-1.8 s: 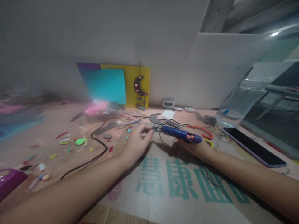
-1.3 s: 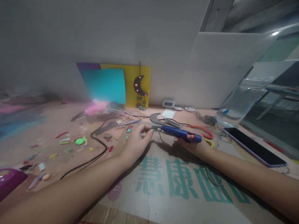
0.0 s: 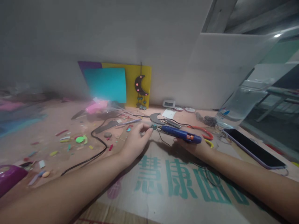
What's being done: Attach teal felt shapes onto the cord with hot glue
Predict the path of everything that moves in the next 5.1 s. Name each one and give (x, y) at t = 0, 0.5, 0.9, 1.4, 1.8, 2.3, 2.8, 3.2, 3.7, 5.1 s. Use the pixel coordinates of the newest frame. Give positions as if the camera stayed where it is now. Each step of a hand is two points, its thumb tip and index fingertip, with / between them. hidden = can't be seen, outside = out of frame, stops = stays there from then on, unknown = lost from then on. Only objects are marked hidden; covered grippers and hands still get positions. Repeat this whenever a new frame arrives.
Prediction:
blue hot glue gun: (182, 135) (182, 135) (183, 135) (182, 135) (181, 135) (198, 118) (195, 107) (187, 112) stops
teal felt shape on twine cord: (154, 128) (154, 127) (154, 127) (154, 127) (155, 128) (154, 127) (155, 130) (157, 130) (156, 131) (160, 133)
left hand: (151, 129)/(152, 132) (152, 129)/(151, 132) (152, 128)/(152, 132) (153, 129)/(152, 133) (153, 130)/(153, 134) (153, 129)/(152, 133) (155, 131)/(153, 134) (155, 131)/(153, 134) (155, 131)/(153, 135) (158, 134)/(157, 137)
right hand: (174, 138)/(182, 141) (174, 138)/(181, 141) (174, 138)/(182, 140) (175, 137)/(181, 140) (175, 137)/(182, 140) (187, 121)/(186, 121) (193, 112)/(192, 112) (187, 118)/(188, 116) (201, 106)/(205, 103) (162, 141)/(162, 134)

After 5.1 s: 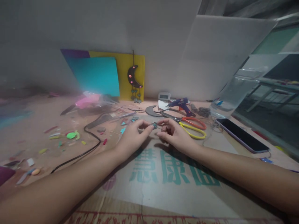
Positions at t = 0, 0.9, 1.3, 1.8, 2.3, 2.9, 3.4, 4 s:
teal felt shape on twine cord: (155, 125) (158, 132) (159, 133) (158, 133) (159, 133) (158, 132) (157, 129) (158, 129)
left hand: (153, 126)/(152, 129) (156, 132)/(158, 136) (157, 135)/(162, 132) (155, 132)/(160, 134) (157, 133)/(162, 133) (155, 131)/(160, 136) (156, 130)/(158, 136) (156, 131)/(157, 131)
right hand: (156, 133)/(157, 126) (161, 128)/(162, 130) (161, 129)/(162, 130) (160, 129)/(162, 130) (160, 129)/(162, 130) (161, 129)/(161, 130) (160, 129)/(155, 127) (159, 131)/(157, 127)

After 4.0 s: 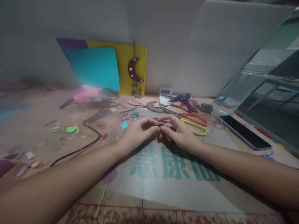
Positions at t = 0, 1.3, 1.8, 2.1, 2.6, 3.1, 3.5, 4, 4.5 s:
right hand: (160, 126)/(158, 122) (160, 126)/(160, 127) (163, 125)/(158, 122) (160, 128)/(155, 120) (159, 126)/(156, 122) (164, 122)/(155, 121) (160, 126)/(155, 121) (161, 125)/(155, 122) (158, 124)/(159, 126)

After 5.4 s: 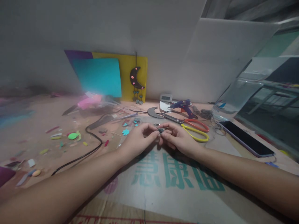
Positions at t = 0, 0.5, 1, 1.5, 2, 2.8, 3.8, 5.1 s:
right hand: (160, 133)/(157, 129) (162, 129)/(158, 130) (160, 130)/(162, 132) (160, 132)/(160, 132) (160, 131)/(161, 132) (160, 132)/(160, 133) stops

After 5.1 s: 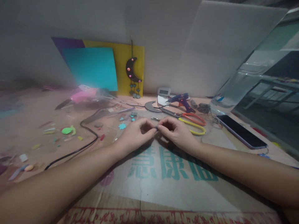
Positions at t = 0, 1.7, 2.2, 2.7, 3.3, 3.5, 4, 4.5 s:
left hand: (155, 129)/(153, 131) (154, 126)/(150, 127) (154, 127)/(151, 127) (154, 126)/(152, 127) (156, 127)/(153, 129) (156, 128)/(156, 125) (155, 126)/(156, 129) (155, 124)/(154, 129)

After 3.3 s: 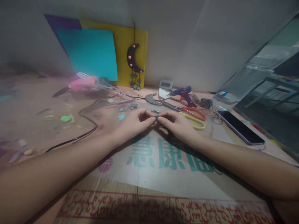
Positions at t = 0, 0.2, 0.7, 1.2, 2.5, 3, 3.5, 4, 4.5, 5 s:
left hand: (156, 119)/(153, 120) (156, 119)/(156, 117) (155, 117)/(156, 121) (155, 116)/(154, 121) (151, 116)/(153, 113) (147, 118)/(150, 115) (147, 117)/(149, 114) (149, 117)/(153, 114) (150, 117)/(154, 115) (146, 117)/(150, 117)

